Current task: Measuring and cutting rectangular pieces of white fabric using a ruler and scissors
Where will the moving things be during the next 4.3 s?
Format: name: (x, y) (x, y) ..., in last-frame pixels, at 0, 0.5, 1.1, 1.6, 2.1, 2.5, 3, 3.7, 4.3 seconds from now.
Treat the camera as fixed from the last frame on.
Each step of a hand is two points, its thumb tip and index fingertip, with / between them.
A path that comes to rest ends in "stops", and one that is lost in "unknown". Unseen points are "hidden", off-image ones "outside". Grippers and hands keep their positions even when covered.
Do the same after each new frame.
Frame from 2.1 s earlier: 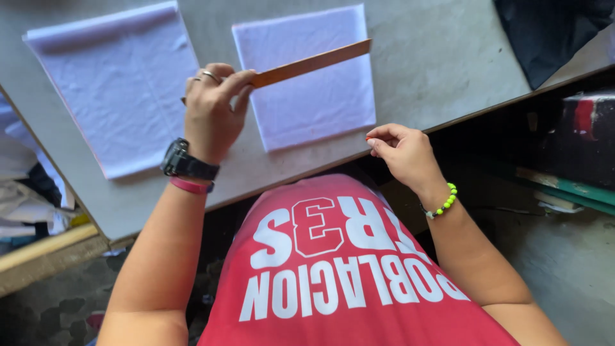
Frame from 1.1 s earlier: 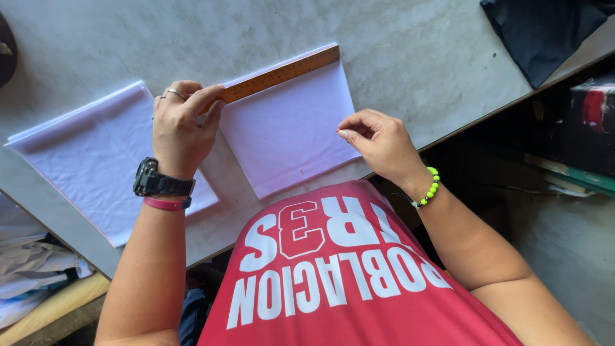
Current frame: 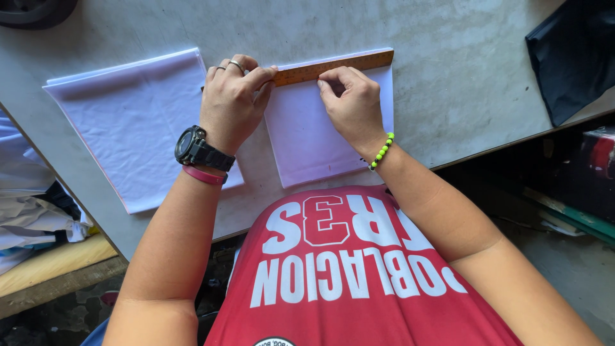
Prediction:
orange ruler: (297, 74) (297, 76) (302, 112) (313, 120) stops
small red tailor's chalk: (319, 79) (359, 117) (403, 160) (416, 184) (414, 195) (412, 198) (409, 195) (406, 195) (401, 195)
left hand: (269, 78)/(275, 71) (267, 83)/(272, 72) (313, 159)/(304, 154) (320, 178)/(314, 122) (323, 180)/(317, 123) (321, 185)/(318, 132) (321, 186)/(321, 136) (320, 181)/(320, 129) (322, 181)/(319, 128)
right hand: (324, 82)/(321, 81) (336, 100)/(335, 102) (403, 150)/(397, 144) (415, 171)/(409, 169) (410, 182)/(408, 177) (408, 185)/(405, 180) (405, 182)/(402, 178) (402, 183)/(399, 180) (397, 183)/(396, 180)

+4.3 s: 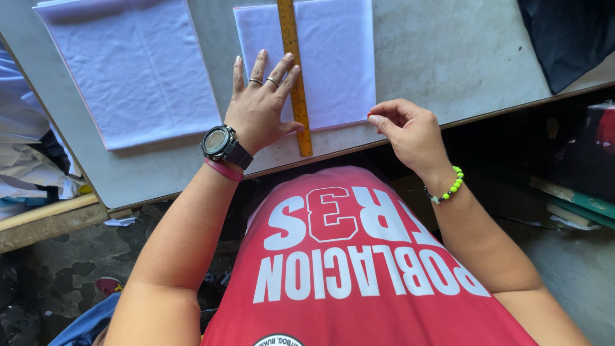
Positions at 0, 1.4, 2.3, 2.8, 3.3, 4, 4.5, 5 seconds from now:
orange ruler: (292, 62) (290, 60) (278, 54) (281, 60) (261, 66) (250, 71) (197, 94) (197, 94)
small red tailor's chalk: (369, 115) (325, 73) hidden hidden (365, 122) (434, 44) stops
left hand: (300, 128)/(297, 66) (302, 129)/(297, 65) (286, 89)/(294, 57) (293, 100)/(296, 56) (280, 110)/(273, 63) (269, 101)/(263, 109) (271, 103)/(251, 69) (289, 125)/(270, 80)
right hand: (372, 118)/(370, 115) (329, 73)/(326, 72) (298, 5)/(292, 11) (309, 87)/(305, 86) (372, 120)/(367, 118) unknown

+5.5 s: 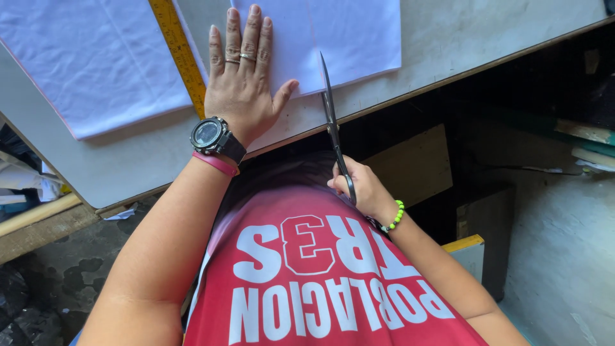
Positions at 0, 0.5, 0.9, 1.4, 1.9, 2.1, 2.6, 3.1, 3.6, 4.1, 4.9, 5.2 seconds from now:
black-handled scissors: (334, 133) (333, 125) (333, 125) (334, 124) (327, 101) (327, 99) (323, 76) (319, 51) (315, 29) (312, 17) (412, 62) (410, 146)
narrow white fabric strip: hidden hidden hidden hidden hidden hidden hidden hidden hidden hidden (251, 31) (241, 15)
left hand: (300, 79)/(268, 20) (300, 79)/(268, 19) (300, 78)/(267, 20) (300, 79)/(268, 19) (298, 78)/(267, 19) (299, 80)/(267, 19) (298, 78)/(267, 17) (299, 77)/(267, 17) (299, 80)/(266, 18) (297, 82)/(265, 19) (290, 90)/(252, 30) (357, 40)/outside
right hand: (334, 181)/(339, 183) (332, 174)/(338, 175) (330, 173)/(339, 177) (330, 172)/(340, 179) (326, 153)/(336, 164) (324, 151)/(335, 160) (321, 133)/(334, 143) (317, 110)/(328, 122) (311, 89)/(322, 105) (308, 79)/(317, 97) (375, 125)/(383, 137) (393, 181)/(400, 195)

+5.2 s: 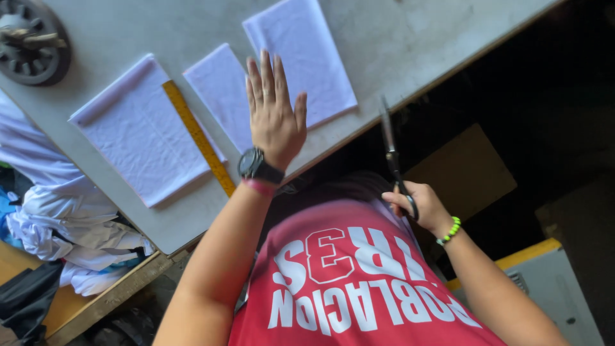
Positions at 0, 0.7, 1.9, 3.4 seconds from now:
black-handled scissors: (393, 160) (377, 161) (375, 149) (368, 125)
folded white fabric piece: (301, 60) (282, 64) (283, 70) (293, 68)
left hand: (302, 93)/(273, 59) (329, 56)/(291, 24) stops
right hand: (384, 195)/(396, 207) (384, 203)/(388, 201) (391, 190)/(388, 191) (386, 169)/(384, 171)

